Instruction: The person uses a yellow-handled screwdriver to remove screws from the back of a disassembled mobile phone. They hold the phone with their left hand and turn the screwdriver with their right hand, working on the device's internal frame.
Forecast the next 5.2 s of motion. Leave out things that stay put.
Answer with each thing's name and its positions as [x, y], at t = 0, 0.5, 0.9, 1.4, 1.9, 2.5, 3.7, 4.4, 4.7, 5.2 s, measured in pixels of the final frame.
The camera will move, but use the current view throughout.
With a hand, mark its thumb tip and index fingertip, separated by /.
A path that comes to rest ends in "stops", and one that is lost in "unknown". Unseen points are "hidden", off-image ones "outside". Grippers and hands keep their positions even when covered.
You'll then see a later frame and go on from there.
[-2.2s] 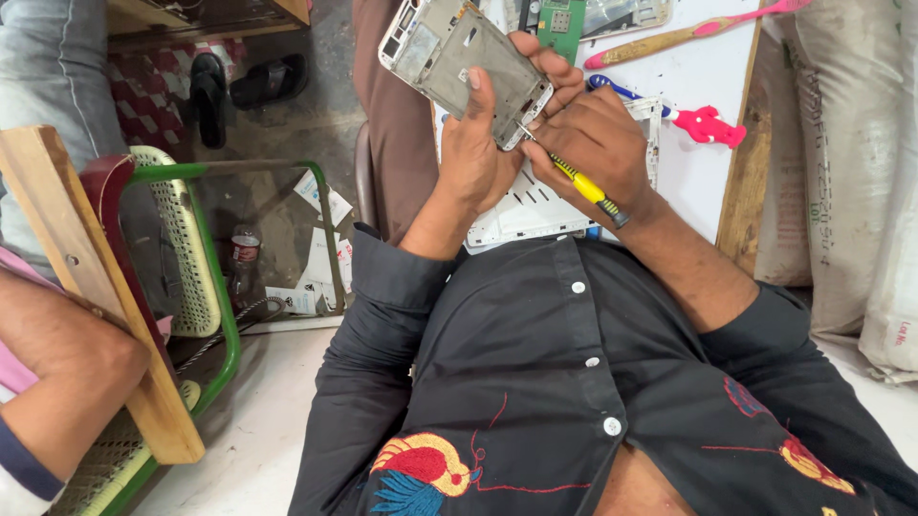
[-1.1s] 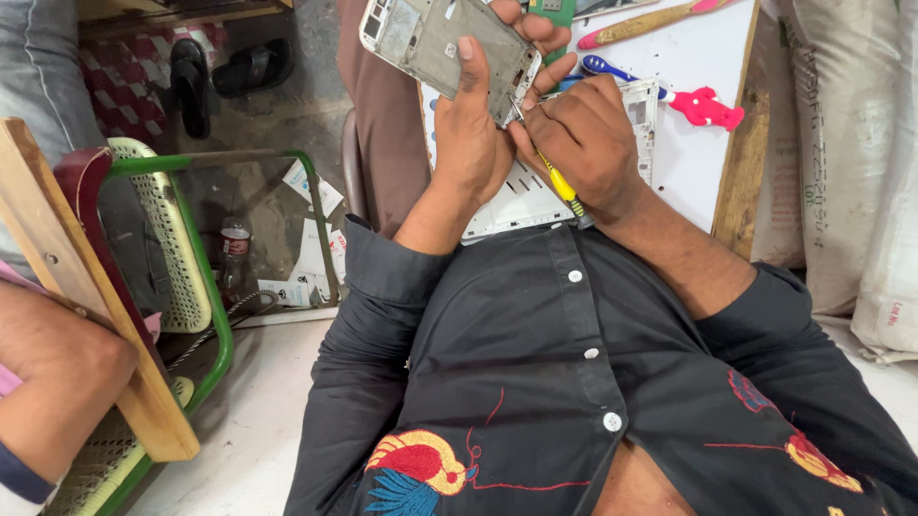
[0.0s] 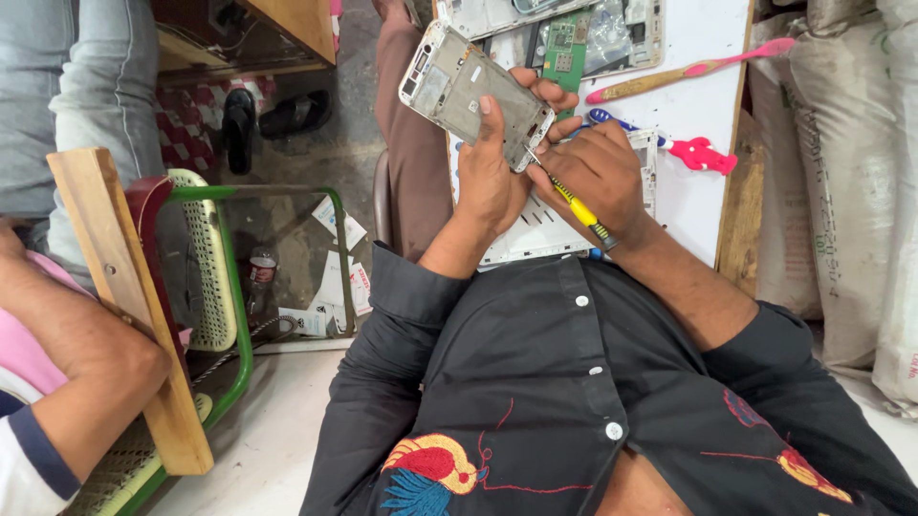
disassembled phone frame, grey metal with white rim: [475, 95] [479, 92] [480, 94] [478, 96] [479, 97] [480, 98] [479, 99] [478, 103] [459, 151] [305, 146]
yellow-handled screwdriver: [575, 204] [574, 199] [588, 195] [577, 206] [583, 207] [581, 203] [589, 198] [583, 217] [607, 211] [587, 210]
left hand: [482, 99]/[529, 75] [485, 96]/[531, 71] [485, 99]/[535, 74] [484, 103]/[532, 81] [483, 103]/[535, 82] [483, 105]/[534, 82] [485, 106]/[536, 87] [489, 111]/[536, 88] [499, 155]/[517, 84] [300, 134]/[242, 103]
right hand: [530, 171]/[541, 160] [534, 164]/[542, 153] [541, 161]/[552, 153] [530, 174]/[543, 165] [531, 176]/[544, 167] [533, 171]/[542, 160] [536, 172]/[547, 167] [532, 186]/[545, 185] [554, 170]/[564, 169] [536, 177]/[549, 177]

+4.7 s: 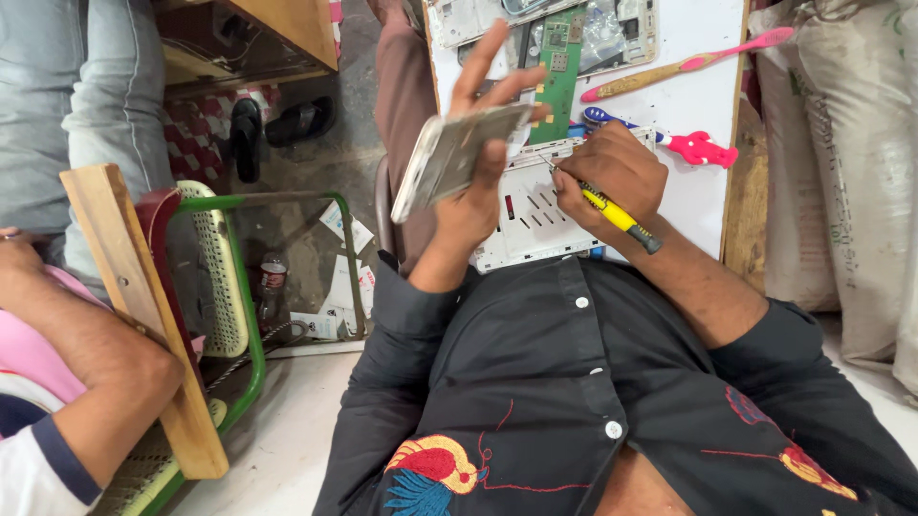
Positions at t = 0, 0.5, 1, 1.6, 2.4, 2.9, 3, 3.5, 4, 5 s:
disassembled phone frame, grey metal with white rim: [456, 155] [307, 155] [407, 152] [425, 144] [486, 116] [494, 96] [497, 93] [495, 102] [485, 113] [498, 104]
yellow-handled screwdriver: [608, 209] [588, 209] [597, 199] [585, 174] [609, 138] [642, 130] [646, 131] [630, 142] [618, 155] [627, 145]
left hand: [496, 157]/[512, 86] [302, 143]/[244, 116] [384, 172]/[378, 122] [399, 161]/[403, 111] [511, 125]/[517, 92] [517, 103]/[526, 80] [516, 103]/[524, 78] [517, 112]/[530, 97] [508, 120]/[526, 110] [516, 111]/[533, 96]
right hand: [553, 170]/[563, 169] [536, 177]/[549, 176] [548, 170]/[557, 169] [537, 154]/[545, 149] [566, 112]/[567, 94] [612, 92]/[584, 86] [619, 91]/[580, 91] [600, 108]/[563, 110] [585, 126]/[552, 123] [596, 110]/[560, 114]

